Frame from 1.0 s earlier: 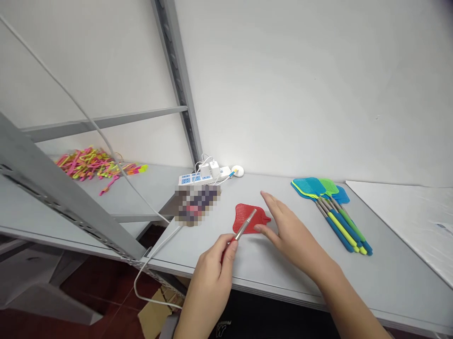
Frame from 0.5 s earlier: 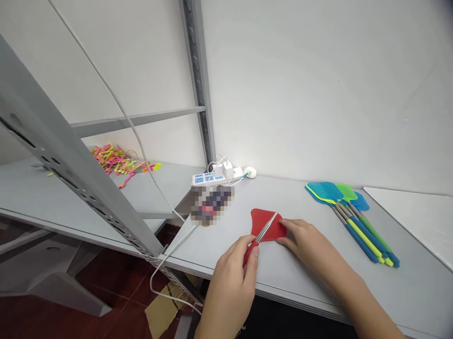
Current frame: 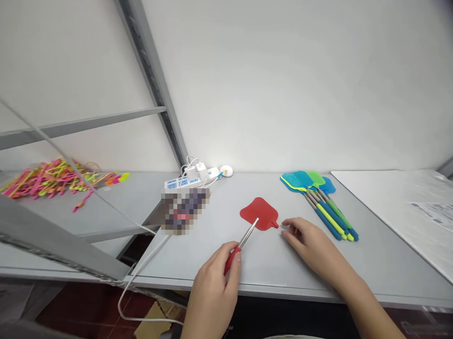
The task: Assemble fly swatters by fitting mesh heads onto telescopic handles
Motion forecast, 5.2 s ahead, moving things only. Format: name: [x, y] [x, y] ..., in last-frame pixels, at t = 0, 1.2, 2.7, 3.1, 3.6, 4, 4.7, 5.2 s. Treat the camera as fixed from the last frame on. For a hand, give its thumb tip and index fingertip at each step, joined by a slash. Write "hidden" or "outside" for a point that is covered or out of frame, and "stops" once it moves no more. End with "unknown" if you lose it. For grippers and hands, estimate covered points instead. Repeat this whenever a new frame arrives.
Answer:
red mesh swatter head: [259, 213] [255, 231] [270, 235] [272, 237] [281, 235] [286, 235] [293, 230] [281, 213]
red-grip telescopic handle: [239, 248] [234, 248] [221, 246] [224, 246] [233, 247] [235, 249] [237, 259] [235, 264]
left hand: [238, 253]/[243, 249] [234, 256]/[236, 248] [210, 253]/[223, 242] [213, 253]/[227, 242] [218, 257]/[236, 242] [219, 258]/[238, 242] [230, 266]/[240, 252] [234, 264]/[242, 277]
right hand: [285, 231]/[281, 227] [264, 257]/[261, 230] [271, 253]/[273, 230] [287, 252]/[271, 228] [301, 255]/[273, 222] [306, 255]/[278, 222] [289, 242]/[278, 225] [281, 228]/[259, 220]

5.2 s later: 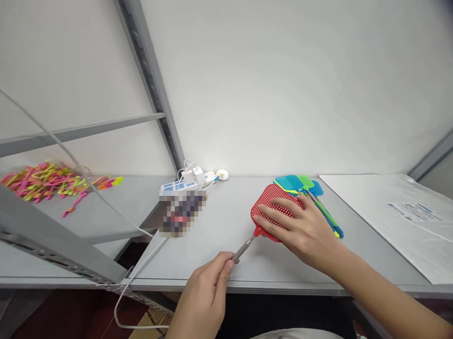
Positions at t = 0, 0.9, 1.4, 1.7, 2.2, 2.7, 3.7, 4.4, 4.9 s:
red mesh swatter head: [275, 212] [288, 201] [304, 201] [341, 187] outside outside hidden outside outside
red-grip telescopic handle: [233, 260] [257, 253] [265, 265] [281, 268] [281, 247] [282, 259] [312, 254] [304, 259] [287, 245]
left hand: [232, 259]/[240, 272] [255, 254]/[264, 267] [267, 262]/[272, 271] [278, 269]/[279, 295] [238, 255]/[236, 249] [264, 253]/[273, 253] [228, 247]/[242, 248] [249, 246]/[259, 249] unknown
right hand: [275, 225]/[255, 218] [295, 223]/[270, 218] [285, 233]/[280, 233] [321, 213]/[310, 224] [408, 210]/[385, 215] [321, 248]/[307, 253] [369, 248]/[353, 247] [362, 257]/[344, 259] [423, 241]/[398, 241]

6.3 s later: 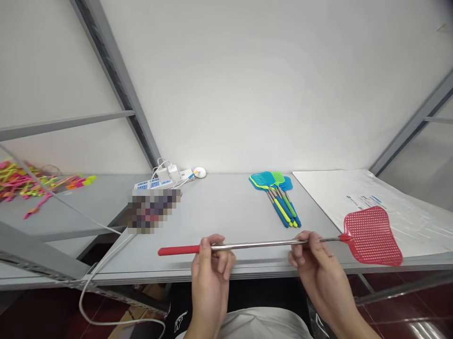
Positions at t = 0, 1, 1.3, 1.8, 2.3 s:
red mesh swatter head: [372, 236] [324, 229] [322, 236] [331, 229] [341, 247]
red-grip telescopic handle: [248, 245] [204, 247] [216, 251] [217, 257] [250, 259]
left hand: [203, 240]/[219, 240] [147, 238]/[165, 244] [182, 239]/[185, 254] [169, 246]/[181, 265] [222, 241]/[242, 256]
right hand: [315, 232]/[304, 237] [331, 227]/[335, 243] [326, 232]/[321, 236] [307, 232]/[315, 258] [282, 260]/[279, 257]

